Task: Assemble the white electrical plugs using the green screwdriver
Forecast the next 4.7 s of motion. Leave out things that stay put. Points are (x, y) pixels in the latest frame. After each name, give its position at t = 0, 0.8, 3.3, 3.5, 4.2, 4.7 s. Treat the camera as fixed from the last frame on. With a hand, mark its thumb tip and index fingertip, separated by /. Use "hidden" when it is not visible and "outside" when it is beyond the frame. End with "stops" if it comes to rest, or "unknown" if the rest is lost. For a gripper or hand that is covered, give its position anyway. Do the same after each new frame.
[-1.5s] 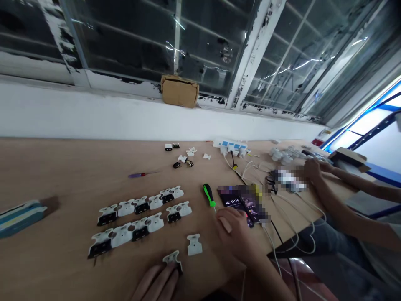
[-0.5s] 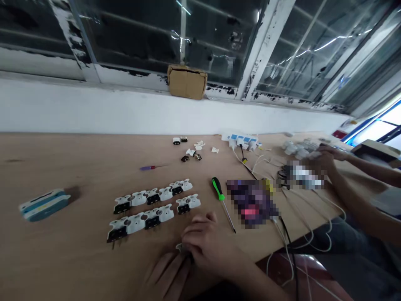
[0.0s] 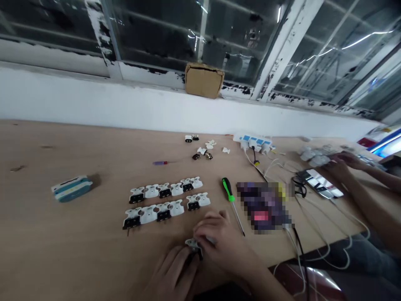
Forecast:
white plug base with black pin insert: (194, 247) (193, 249) hidden (191, 237) (184, 250) (179, 256)
white plug cover: (213, 231) (213, 231) (213, 231) (213, 231) (205, 242) (198, 247)
right hand: (198, 238)/(197, 245) (196, 242)/(196, 250) (219, 219)/(216, 218) (220, 226)/(216, 227) (207, 246)/(196, 239) (211, 254)/(199, 250)

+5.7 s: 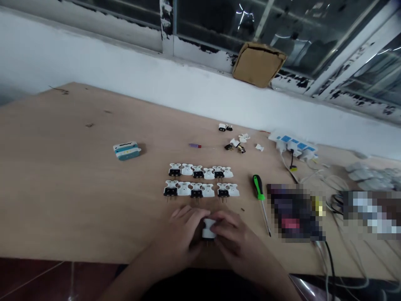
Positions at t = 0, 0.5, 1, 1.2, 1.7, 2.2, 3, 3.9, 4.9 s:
green and black screwdriver: (261, 198) (261, 198) (261, 198) (261, 198) (261, 198) (261, 198) (259, 196) (272, 208) (269, 210)
white plug base with black pin insert: (207, 237) (209, 238) (222, 234) (234, 233) (235, 234) stops
white plug cover: (209, 227) (209, 228) (221, 225) (233, 225) stops
left hand: (196, 240)/(211, 217) (195, 233)/(211, 229) (208, 228)/(221, 226) (219, 229)/(233, 227) (224, 233)/(237, 230) (229, 236)/(238, 230) (229, 238)/(232, 232) (228, 236)/(233, 232) (227, 235)/(234, 231)
right hand: (220, 240)/(209, 237) (247, 214)/(243, 218) (244, 208)/(241, 211) (245, 214)/(242, 218) (242, 227)/(239, 231) (244, 229)/(242, 234) (256, 187)/(259, 173) (285, 209)/(306, 193) (282, 212)/(301, 194)

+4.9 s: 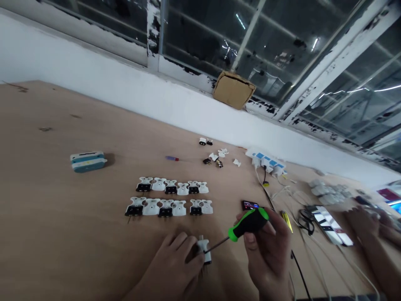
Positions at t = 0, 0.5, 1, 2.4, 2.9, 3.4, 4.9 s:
green and black screwdriver: (237, 232) (237, 231) (232, 240) (232, 243) (233, 241) (233, 245) (235, 246)
right hand: (249, 233)/(265, 213) (247, 234)/(264, 215) (246, 242)/(267, 228) (255, 250)/(262, 233) (259, 253)/(256, 238) (254, 252)/(250, 241) (261, 254)/(258, 246)

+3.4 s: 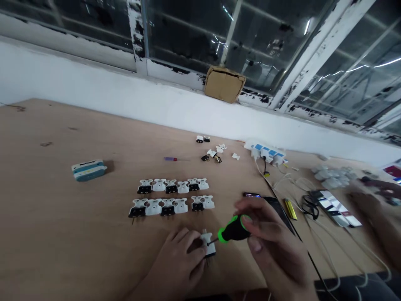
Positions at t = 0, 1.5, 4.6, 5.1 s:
green and black screwdriver: (229, 232) (231, 233) (234, 211) (232, 204)
white plug base with black pin insert: (210, 253) (210, 253) (192, 168) (189, 170)
white plug cover: (209, 243) (208, 244) (192, 164) (189, 166)
left hand: (201, 253)/(208, 251) (203, 253)/(209, 250) (188, 171)/(191, 170) (178, 179)/(181, 176)
right hand: (249, 237)/(242, 226) (256, 239)/(250, 230) (231, 186)/(233, 182) (225, 181)/(224, 180)

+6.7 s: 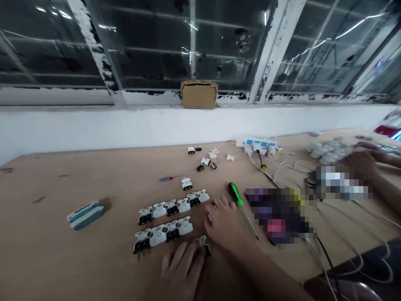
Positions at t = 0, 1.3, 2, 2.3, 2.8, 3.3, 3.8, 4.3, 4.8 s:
white plug base with black pin insert: (202, 246) (210, 264) (210, 263) (208, 260) (204, 256) stops
white plug cover: (212, 215) (212, 215) (212, 215) (212, 215) (211, 214) (215, 230) (215, 241) (220, 246) (216, 246)
left hand: (200, 265)/(205, 251) (206, 284)/(211, 271) (209, 282)/(211, 269) (205, 279)/(210, 266) (201, 272)/(206, 261) stops
right hand: (209, 216)/(207, 215) (209, 250)/(205, 255) (207, 249)/(200, 255) (212, 229)/(208, 230) (211, 214)/(211, 215) (220, 235)/(213, 234) (217, 242)/(213, 243) (218, 244)/(216, 247) (215, 219)/(216, 223)

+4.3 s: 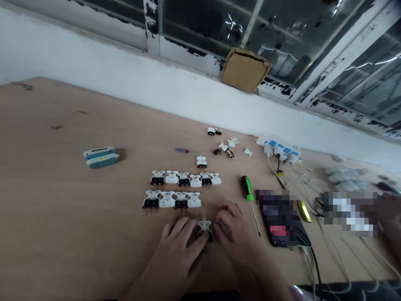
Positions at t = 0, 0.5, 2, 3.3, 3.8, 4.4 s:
white plug base with black pin insert: (206, 231) (205, 231) (206, 233) (207, 240) stops
white plug cover: (225, 227) (222, 226) (222, 228) (207, 231) stops
right hand: (220, 224)/(218, 226) (222, 202)/(222, 206) (225, 235)/(220, 232) (219, 209)/(217, 212) (219, 203)/(217, 210) (221, 226)/(215, 230)

